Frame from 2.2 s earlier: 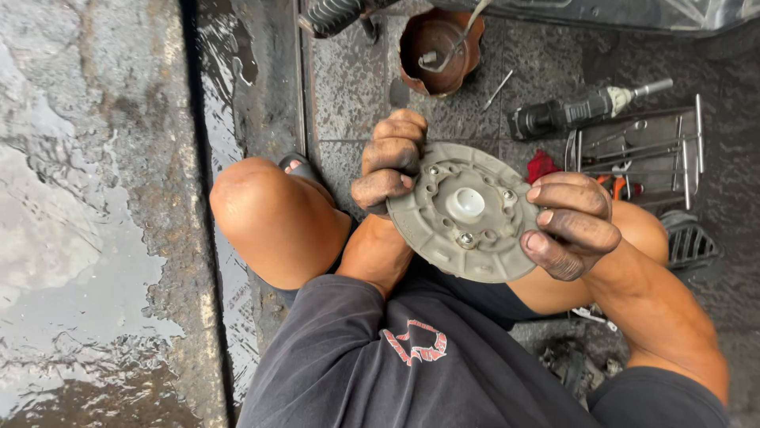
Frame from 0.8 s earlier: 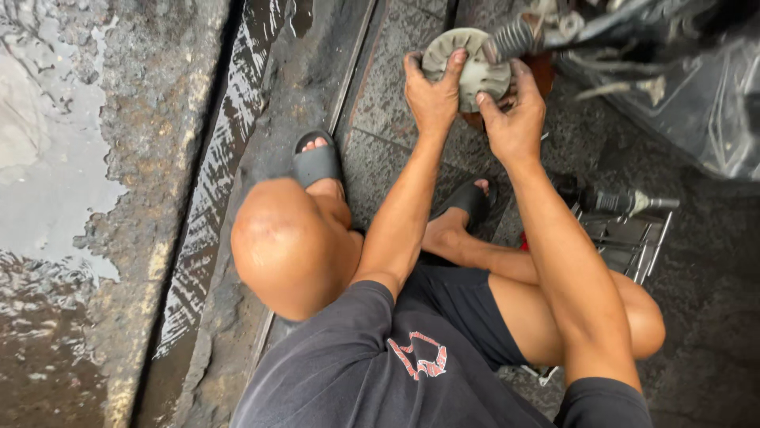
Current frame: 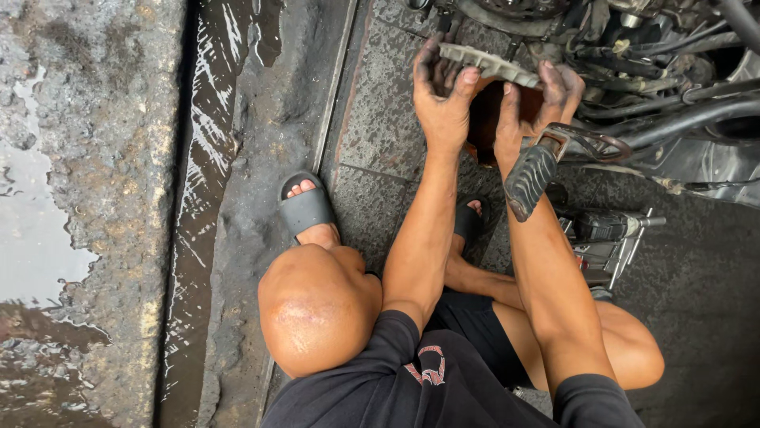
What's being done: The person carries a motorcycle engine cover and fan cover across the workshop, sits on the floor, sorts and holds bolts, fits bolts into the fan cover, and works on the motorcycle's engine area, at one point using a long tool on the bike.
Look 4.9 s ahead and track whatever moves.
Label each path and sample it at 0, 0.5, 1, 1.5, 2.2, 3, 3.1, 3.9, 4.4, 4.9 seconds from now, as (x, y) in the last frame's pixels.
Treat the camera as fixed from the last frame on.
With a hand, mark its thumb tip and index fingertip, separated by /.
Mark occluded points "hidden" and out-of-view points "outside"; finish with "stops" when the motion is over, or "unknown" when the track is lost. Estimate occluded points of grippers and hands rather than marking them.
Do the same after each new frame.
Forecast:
round grey finned engine fan: (489, 65) (485, 68) (485, 60) (489, 39) (479, 37) (489, 14) (492, 11) (487, 1) outside (479, 3)
left hand: (473, 69)/(436, 34) (469, 75)/(435, 43) (460, 76)/(437, 21) (461, 47)/outside (452, 43)/outside (465, 11)/outside (466, 7)/outside outside outside outside
right hand: (508, 85)/(542, 66) (506, 93)/(538, 81) (507, 89)/(530, 83) (508, 70)/(535, 64) (498, 72)/(522, 65) (508, 43)/(547, 23) (510, 39)/(551, 17) (508, 32)/(508, 35) (494, 14)/(496, 15) (477, 16)/(483, 18)

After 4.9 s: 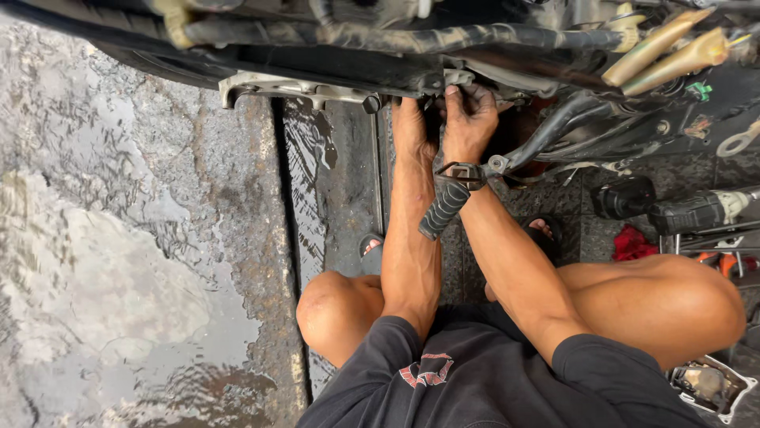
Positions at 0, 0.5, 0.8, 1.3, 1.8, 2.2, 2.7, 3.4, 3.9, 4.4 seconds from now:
round grey finned engine fan: (446, 81) hidden hidden hidden (418, 105) (418, 111) (421, 106) (426, 110) (425, 105) (418, 104)
left hand: (413, 73)/(418, 68) (397, 75)/(413, 76) (395, 81)/(413, 82) (398, 80)/(412, 82) (390, 90)/(417, 88) (387, 102)/(394, 107) (394, 123)/(381, 105) (401, 124)/(387, 106) (402, 116)/(380, 101) (399, 102)/(391, 98)
right hand: (451, 88)/(459, 86) (436, 100)/(445, 92) (432, 106)/(437, 105) (426, 105)/(433, 106) (429, 111)/(444, 101) (431, 130)/(457, 109) (439, 127)/(457, 111) (442, 129)/(456, 113) (444, 111)/(455, 101) (439, 101)/(438, 95)

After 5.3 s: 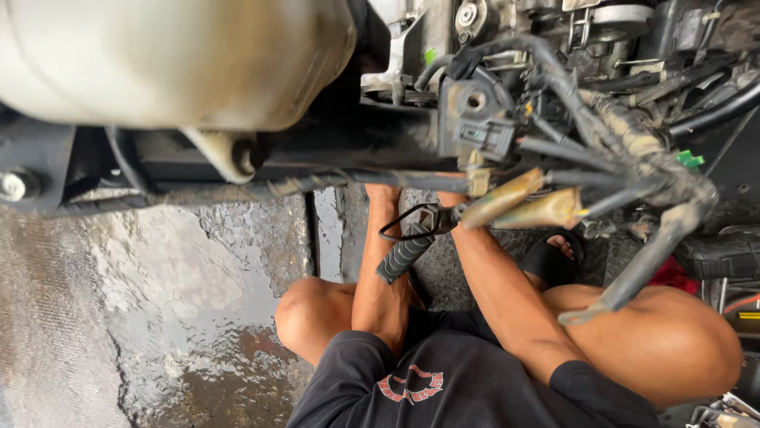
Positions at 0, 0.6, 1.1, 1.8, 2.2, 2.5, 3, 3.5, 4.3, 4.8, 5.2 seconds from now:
round grey finned engine fan: hidden hidden hidden hidden hidden hidden hidden hidden hidden (442, 101) (451, 83)
left hand: (399, 137)/(395, 131) (406, 150)/(398, 142) (409, 144)/(400, 133) (404, 117)/(410, 109) (405, 108)/(409, 107) (403, 109)/(410, 104) (402, 121)/(416, 119) (410, 108)/(415, 107) (410, 92)/(420, 92) (414, 90)/(418, 78) (435, 84)/(418, 80)
right hand: (435, 150)/(444, 157) (435, 168)/(441, 172) (439, 150)/(442, 154) (442, 125)/(442, 121) (435, 127)/(437, 121) (432, 132)/(430, 133) (421, 137)/(424, 127) (438, 128)/(440, 121) (444, 104)/(445, 101) (452, 108)/(481, 94) (462, 100)/(495, 81)

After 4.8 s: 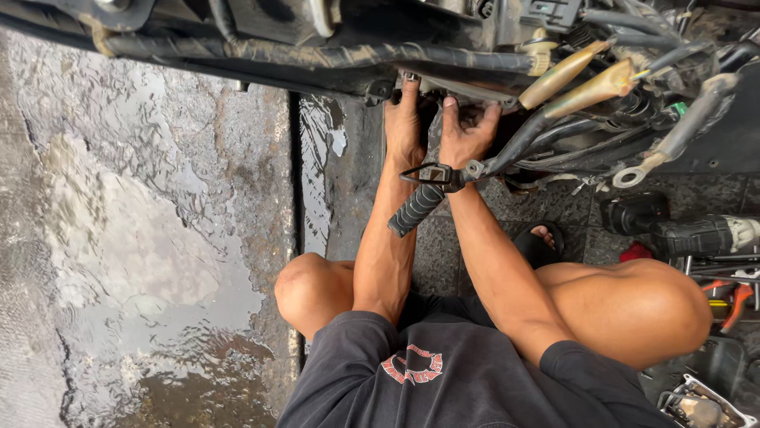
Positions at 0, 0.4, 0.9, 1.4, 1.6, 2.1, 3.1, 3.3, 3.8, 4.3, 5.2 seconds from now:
round grey finned engine fan: (437, 92) (445, 76) (444, 75) (453, 91) (444, 88) (440, 87) hidden hidden (463, 80) (478, 57) (471, 58)
left hand: (411, 79)/(412, 72) (431, 75)/(412, 74) (402, 84)/(395, 71) (408, 101)/(396, 88) (412, 105)/(400, 89) (414, 94)/(394, 84) (433, 92)/(415, 90) (441, 89)/(429, 93) (469, 81)/(418, 85) (488, 59)/(435, 58) (487, 61)/(423, 64)
right hand: (447, 97)/(473, 87) (456, 92)/(487, 75) (454, 97)/(489, 78) (454, 101)/(477, 89) (456, 99)/(470, 91) (458, 95)/(438, 90) (462, 95)/(442, 90) (466, 95)/(443, 91) (490, 87)/(458, 83) (513, 70)/(490, 62) (537, 61)/(490, 70)

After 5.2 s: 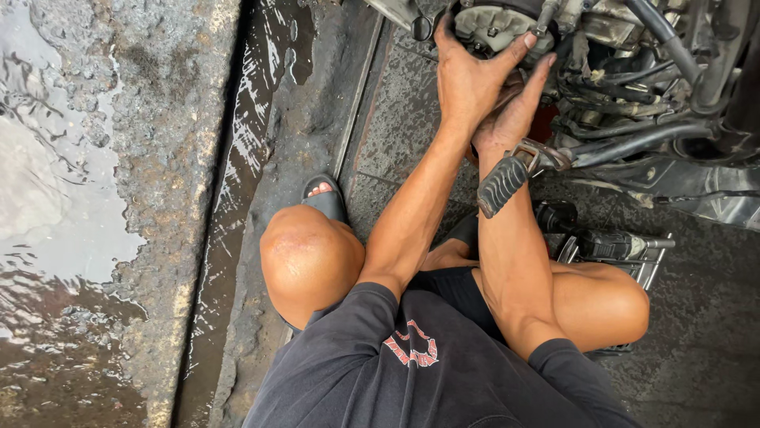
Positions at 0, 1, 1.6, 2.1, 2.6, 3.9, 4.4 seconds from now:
round grey finned engine fan: (501, 30) (498, 16) (463, 11) outside outside outside outside
left hand: (527, 42)/(448, 12) (529, 27)/(447, 14) (485, 9)/outside outside outside outside outside
right hand: (557, 62)/(505, 50) (551, 49)/(503, 39) (488, 32)/(479, 19) (467, 18)/(446, 8) (481, 11)/(457, 6) (436, 7)/(413, 4) (421, 3)/(399, 4)

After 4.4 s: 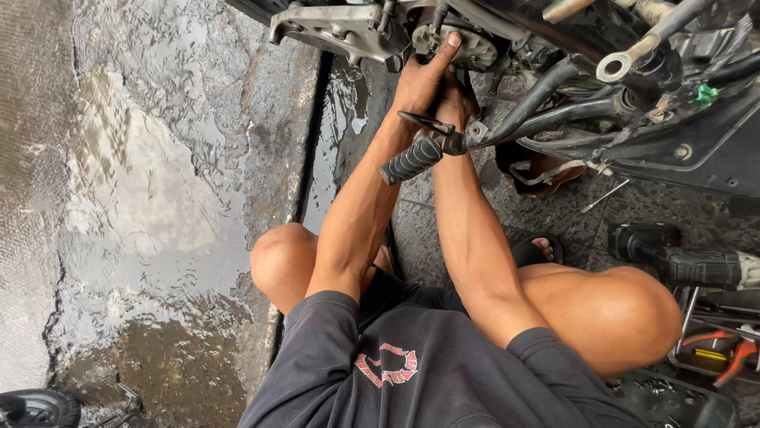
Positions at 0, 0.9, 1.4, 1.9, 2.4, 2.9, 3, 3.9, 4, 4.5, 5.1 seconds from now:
round grey finned engine fan: (454, 46) (451, 48) (451, 49) (451, 48) (448, 48) (448, 50) (447, 51) (433, 54) (432, 53) (428, 53) (447, 51)
left hand: (455, 40)/(444, 44) (453, 43)/(433, 49) (443, 40)/(420, 45) (438, 40)/(411, 56) (436, 38)/(415, 42) (433, 38)/(410, 39) (433, 39)/(403, 42) (408, 35)/(397, 40) (397, 36)/(396, 45) (377, 44)/(384, 52) (379, 115)/(400, 124)
right hand: (442, 57)/(430, 63) (416, 74)/(432, 61) (447, 62)/(431, 70) (423, 60)/(414, 57) (430, 47)/(408, 36) (428, 46)/(406, 35) (430, 45)/(407, 37) (424, 50)/(407, 45) (425, 50)/(411, 53) (420, 51)/(408, 57) (430, 64)/(423, 65)

